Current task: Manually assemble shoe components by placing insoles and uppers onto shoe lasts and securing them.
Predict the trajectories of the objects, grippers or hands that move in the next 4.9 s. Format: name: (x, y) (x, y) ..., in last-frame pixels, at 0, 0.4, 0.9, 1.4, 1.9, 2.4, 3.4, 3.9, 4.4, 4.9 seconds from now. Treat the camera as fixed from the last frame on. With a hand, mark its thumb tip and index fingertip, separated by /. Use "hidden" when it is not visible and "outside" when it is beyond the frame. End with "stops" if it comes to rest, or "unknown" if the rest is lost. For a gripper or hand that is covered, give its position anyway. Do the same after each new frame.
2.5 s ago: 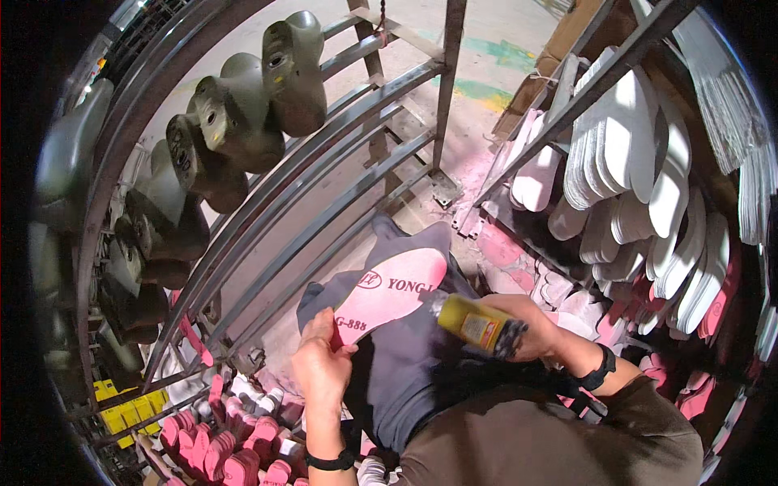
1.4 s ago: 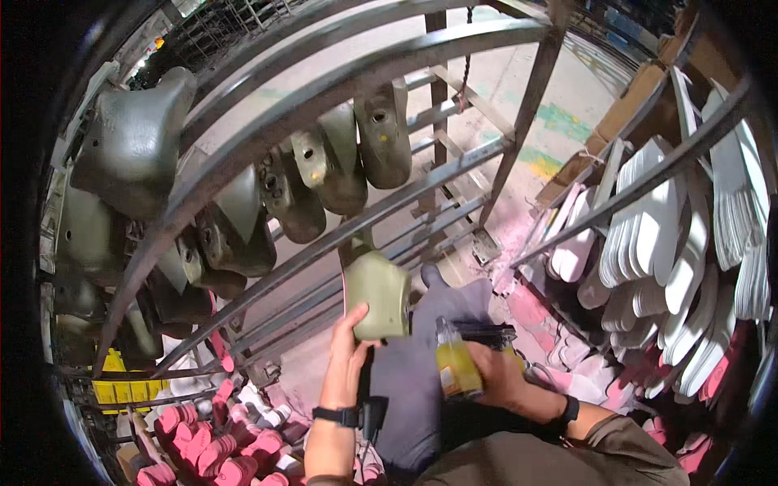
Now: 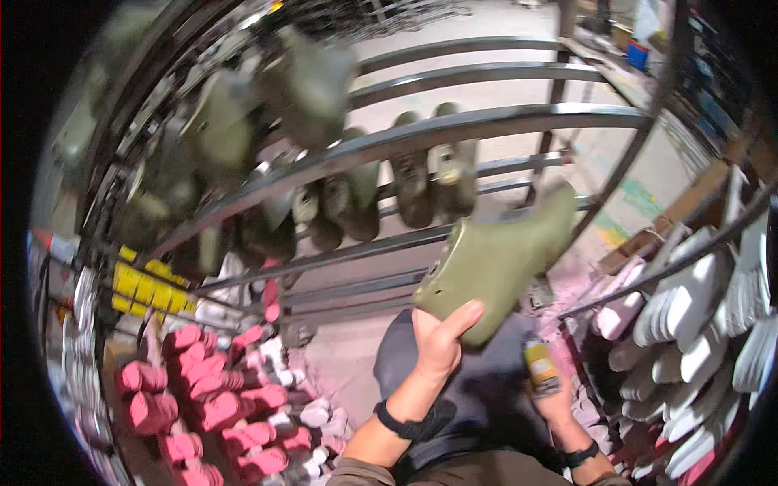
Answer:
yellow pneumatic stapler: (540, 364) (557, 328) (547, 318) (551, 317) (550, 319) (547, 326) (532, 329) (552, 356) (527, 400) (531, 396)
green shoe last: (492, 265) (465, 366) (461, 362) (461, 362) (461, 362) (461, 362) (457, 352) (473, 354) stops
pink insole: hidden hidden hidden hidden (173, 354) (297, 286) stops
pink insole: hidden hidden hidden hidden (181, 359) (301, 290) (476, 369) (473, 360) stops
left hand: (477, 302)/(467, 271) (408, 361)/(423, 360) (122, 369)/(121, 379) (126, 363)/(130, 375) (224, 389)/(209, 380) (314, 313)/(291, 309) (417, 397)/(420, 366) (416, 384)/(428, 352) stops
right hand: (529, 381)/(540, 364) (544, 342)/(549, 332) (534, 331)/(543, 315) (539, 330)/(544, 316) (540, 335)/(548, 319) (532, 339)/(541, 323) (517, 342)/(530, 327) (533, 369)/(539, 356) (524, 418)/(523, 385) (520, 413)/(528, 382)

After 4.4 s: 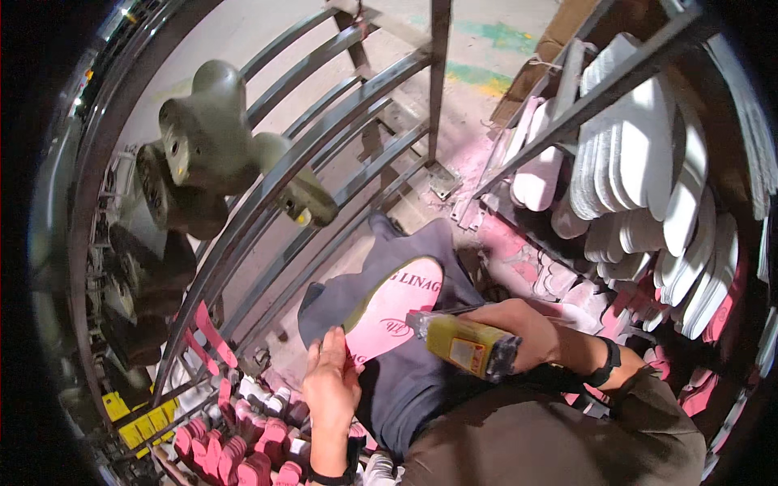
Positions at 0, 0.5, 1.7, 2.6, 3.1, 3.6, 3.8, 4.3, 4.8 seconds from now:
yellow pneumatic stapler: (468, 344) (474, 328) (426, 327) (497, 255) (444, 235) (431, 238) (434, 239) (464, 245) (457, 252)
green shoe last: (383, 307) (383, 312) (271, 233) stops
green shoe last: (209, 131) (209, 131) (209, 131) (354, 322) (382, 310) stops
pink insole: (198, 349) (198, 349) (198, 349) (198, 349) (198, 349) (209, 362) (241, 378) (385, 318) (391, 313)
left hand: (352, 368)/(337, 331) (357, 371)/(339, 332) (300, 264)/(305, 251) (297, 368)/(305, 337) (244, 353)/(243, 350) (229, 370)/(218, 378) (280, 406)/(265, 399) (347, 373)/(328, 334) (352, 366)/(327, 332)
right hand: (474, 367)/(454, 328) (472, 351)/(461, 314) (434, 346)/(427, 307) (482, 286)/(491, 265) (436, 261)/(441, 235) (422, 263)/(429, 234) (421, 265)/(433, 237) (450, 268)/(452, 246) (446, 280)/(449, 265)

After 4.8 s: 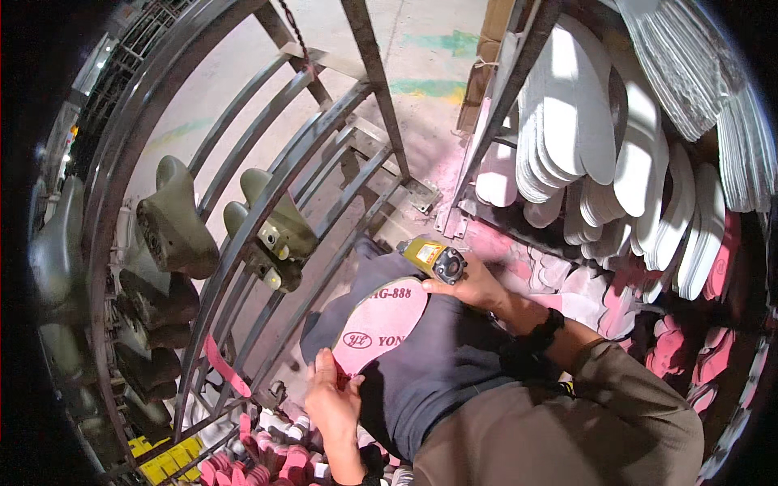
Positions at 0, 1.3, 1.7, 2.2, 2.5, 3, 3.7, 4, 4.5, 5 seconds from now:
yellow pneumatic stapler: (434, 259) (431, 345) (419, 345) (420, 337) (419, 337) (419, 333) (423, 244) (414, 252) (411, 257) (426, 264)
green shoe last: (374, 323) (367, 331) (302, 356) (247, 304) stops
green shoe last: (177, 221) (177, 221) (177, 221) (177, 221) (177, 221) (194, 207) (401, 319) (414, 307) (414, 307) (372, 322)
pink insole: (379, 324) (368, 332) (266, 361) hidden hidden hidden hidden hidden hidden hidden
pink insole: (225, 367) (225, 367) (225, 367) (225, 367) (225, 367) (225, 367) (225, 367) (229, 368) (339, 361) (379, 334)
left hand: (353, 380)/(324, 350) (356, 376)/(325, 347) (320, 388)/(314, 375) (242, 309)/(254, 291) (267, 328)/(277, 307) (223, 236)/(181, 233) (329, 367)/(339, 367) (255, 375)/(243, 379) (358, 414)/(326, 394) (360, 395)/(334, 363)
right hand: (427, 287)/(429, 273) (440, 370)/(422, 335) (441, 355)/(416, 327) (441, 345)/(417, 318) (438, 348)/(415, 315) (437, 349)/(414, 317) (422, 272)/(427, 250) (406, 281)/(418, 259) (401, 286)/(413, 261) (419, 294)/(421, 273)

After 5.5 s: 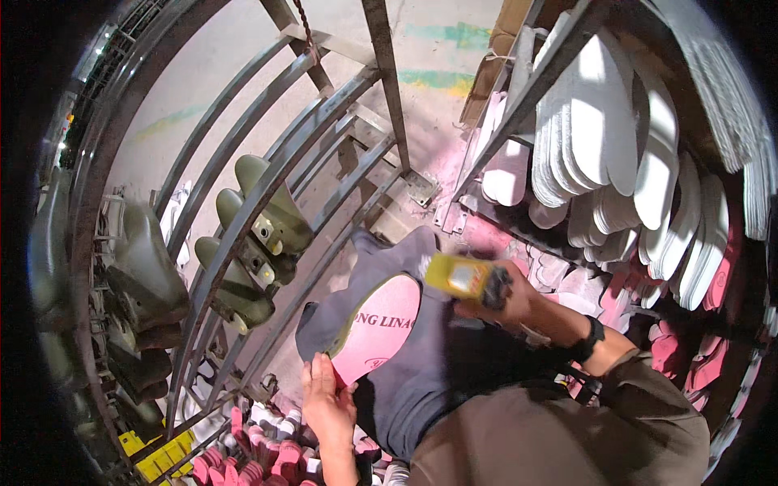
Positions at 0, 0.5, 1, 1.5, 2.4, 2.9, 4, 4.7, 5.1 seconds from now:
yellow pneumatic stapler: (466, 279) (440, 348) (457, 325) (425, 342) (423, 331) (461, 287) (438, 226) stops
green shoe last: (368, 326) (373, 320) (368, 314) (266, 372) (219, 314) stops
green shoe last: (146, 270) (146, 270) (146, 270) (146, 270) (154, 281) (238, 370) (364, 333) stops
pink insole: (377, 329) (373, 325) (362, 328) (239, 401) hidden hidden hidden hidden hidden
left hand: (346, 388)/(325, 356) (351, 383)/(328, 352) (347, 377)/(320, 350) (283, 400)/(282, 381) (193, 285)/(156, 296) (251, 420)/(237, 389) outside outside outside
right hand: (459, 311)/(451, 281) (450, 367)/(430, 332) (465, 350)/(446, 320) (439, 353)/(418, 331) (438, 345)/(419, 315) (463, 326)/(464, 286) (435, 246)/(434, 223) stops

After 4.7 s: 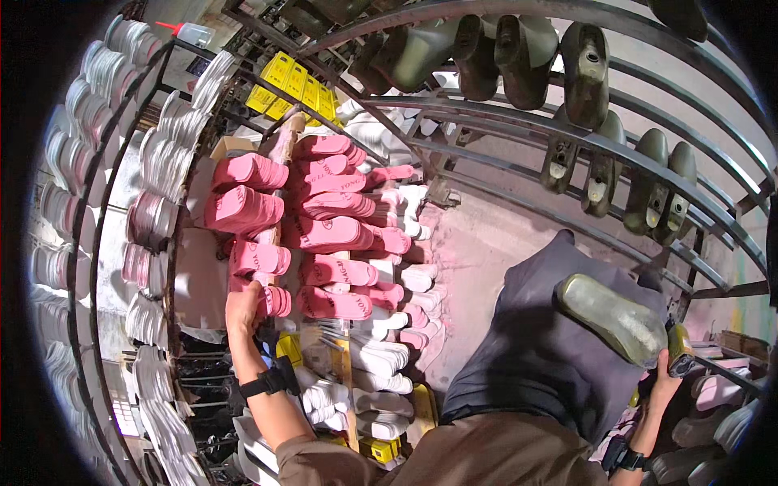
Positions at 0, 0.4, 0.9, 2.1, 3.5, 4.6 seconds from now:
yellow pneumatic stapler: (678, 349) (677, 346) (670, 351) (667, 351) (620, 403) (637, 423)
green shoe last: (611, 320) (611, 320) (611, 320) (627, 318) (627, 326) (767, 198)
pink insole: (255, 298) (250, 301) (512, 207) (659, 185) stops
pink insole: hidden hidden (493, 220) (625, 329) (621, 336) hidden
left hand: (256, 282)/(258, 302) (242, 280)/(247, 304) (461, 284)/(440, 243) (572, 323)/(604, 290) (562, 328)/(600, 297) (746, 250)/(741, 270)
right hand: (664, 352)/(676, 343) (663, 352)/(674, 343) (650, 353)/(665, 345) (649, 357)/(658, 351) (603, 421)/(636, 386) (618, 429)/(636, 418)

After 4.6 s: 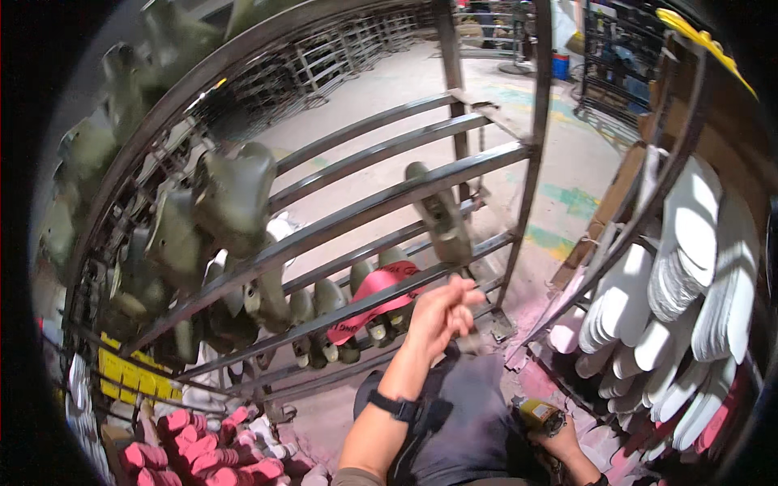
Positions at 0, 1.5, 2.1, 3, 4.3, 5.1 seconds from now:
yellow pneumatic stapler: (539, 416) (512, 351) (510, 353) (505, 363) (515, 376) (495, 429)
green shoe last: (267, 295) (267, 295) (267, 295) (267, 295) (432, 398) (434, 399)
pink insole: outside outside outside (286, 415) (313, 332) (313, 332)
pink insole: hidden hidden hidden (292, 429) (444, 410) (439, 407)
left hand: (444, 275)/(463, 283) outside outside (317, 463)/(286, 450) (399, 446)/(400, 416) (391, 439)/(394, 407)
right hand: (528, 435)/(534, 414) (501, 367)/(505, 350) (499, 368)/(504, 351) (490, 377)/(497, 364) (499, 394)/(504, 377) (499, 447)/(490, 417)

